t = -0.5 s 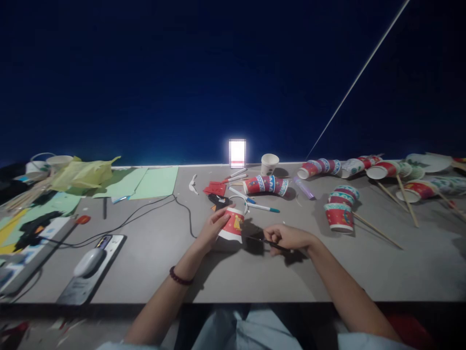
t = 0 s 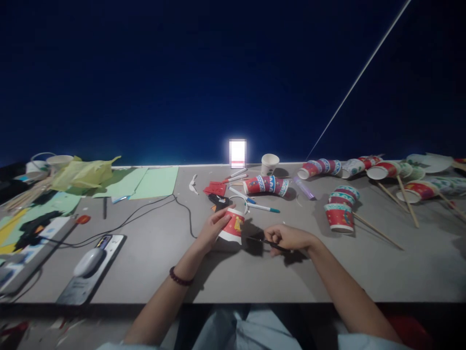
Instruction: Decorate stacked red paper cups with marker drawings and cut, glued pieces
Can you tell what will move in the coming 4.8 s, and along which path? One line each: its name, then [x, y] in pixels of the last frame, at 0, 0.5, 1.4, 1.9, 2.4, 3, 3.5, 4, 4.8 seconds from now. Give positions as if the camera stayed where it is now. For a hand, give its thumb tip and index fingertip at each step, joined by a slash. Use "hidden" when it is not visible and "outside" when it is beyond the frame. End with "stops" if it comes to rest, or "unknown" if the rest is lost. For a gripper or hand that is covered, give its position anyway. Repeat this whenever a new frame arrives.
cut red paper cup: [232, 226] [233, 226] [233, 228] [228, 218] [228, 212] [236, 216] [250, 230] [249, 236] [256, 236]
black-handled scissors: [268, 243] [269, 242] [270, 243] [269, 235] [265, 227] [272, 207] [271, 210] [279, 205] [291, 197]
left hand: [231, 215]/[234, 206] [231, 216]/[234, 207] [234, 219]/[236, 209] [228, 215]/[222, 207] [219, 209]/[213, 200] [233, 219]/[225, 207] [249, 234]/[244, 221] [243, 224]/[256, 250] [252, 243]/[250, 224]
right hand: [270, 259]/[276, 243] [270, 258]/[277, 241] [273, 261]/[279, 244] [268, 249]/[277, 237] [264, 239]/[273, 233] [262, 225]/[268, 220] [259, 226]/[263, 217] unknown

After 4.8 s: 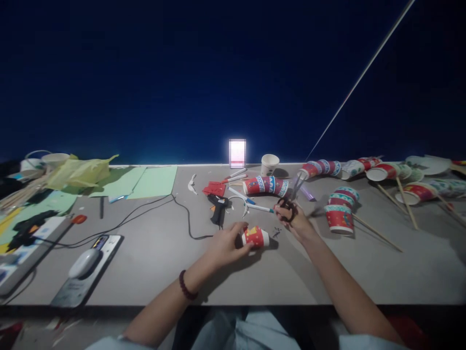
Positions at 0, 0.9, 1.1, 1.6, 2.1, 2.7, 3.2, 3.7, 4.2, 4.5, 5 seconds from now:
cut red paper cup: [255, 237] [246, 224] stops
black-handled scissors: [291, 198] [271, 175] [262, 176] [269, 173] [270, 179] [268, 176] [252, 189] [249, 193] stops
small white paper piece: [273, 211] [252, 190] [244, 190] [244, 186] [252, 192] [249, 189] [237, 181] stops
left hand: [251, 244]/[249, 225] [255, 191]/[250, 190] [244, 181]/[243, 183] [246, 184]/[240, 182] [253, 191]/[250, 188] [251, 184]/[246, 193] [237, 175]/[235, 184] [238, 177]/[236, 185] stops
right hand: [276, 207]/[281, 205] [255, 186]/[260, 187] [252, 186]/[257, 189] [254, 188]/[259, 184] [255, 189]/[261, 180] [252, 190]/[257, 187] [245, 202]/[252, 198] [245, 207]/[247, 202] stops

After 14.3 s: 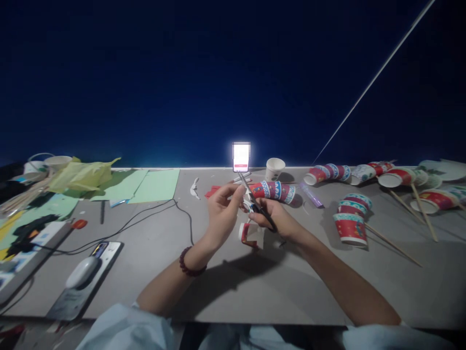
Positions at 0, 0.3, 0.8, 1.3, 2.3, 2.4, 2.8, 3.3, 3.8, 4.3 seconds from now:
black-handled scissors: [255, 202] [255, 202] [255, 203] [255, 203] [273, 189] [273, 189] [275, 191] [281, 183] [280, 182] [278, 186]
small white paper piece: [247, 196] [247, 197] [248, 196] [249, 196] [258, 196] [258, 196] [254, 197] [251, 197] [254, 196] [256, 197]
left hand: [246, 187]/[246, 196] [245, 188]/[245, 196] [245, 188]/[246, 196] [247, 190]/[247, 198] [258, 194]/[258, 198] [258, 194]/[257, 199] [254, 195]/[252, 204] [255, 192]/[249, 204] [253, 196]/[257, 207] [255, 197]/[250, 208]

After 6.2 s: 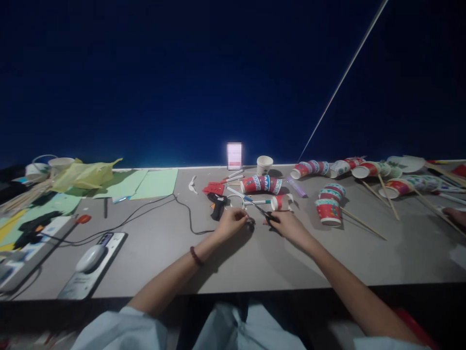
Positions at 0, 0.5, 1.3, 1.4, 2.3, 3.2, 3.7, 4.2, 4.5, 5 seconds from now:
black-handled scissors: [265, 214] [262, 210] [249, 209] [249, 208] [252, 205] [248, 211] stops
white marker with blue cap: [240, 194] [240, 194] [240, 194] [240, 194] [240, 194] [239, 194] [245, 192] [282, 237] [293, 267] [273, 218]
blue marker cap: [248, 198] [248, 198] [248, 198] [248, 198] [248, 198] hidden hidden [264, 248] [263, 276] [252, 251]
left hand: [250, 218]/[250, 220] [249, 228]/[251, 229] [250, 233]/[257, 221] [250, 233]/[258, 220] [253, 233]/[258, 219] [252, 234]/[256, 227] [239, 217]/[241, 212] [261, 252]/[256, 247] [264, 282]/[252, 275] [249, 255]/[249, 247]
right hand: [267, 220]/[270, 224] [268, 218]/[272, 217] [256, 212]/[256, 210] [258, 212]/[257, 209] [261, 211]/[262, 210] [249, 198]/[251, 200] [252, 200]/[253, 200] [259, 235]/[264, 244] [269, 256]/[267, 269] [262, 212]/[262, 216]

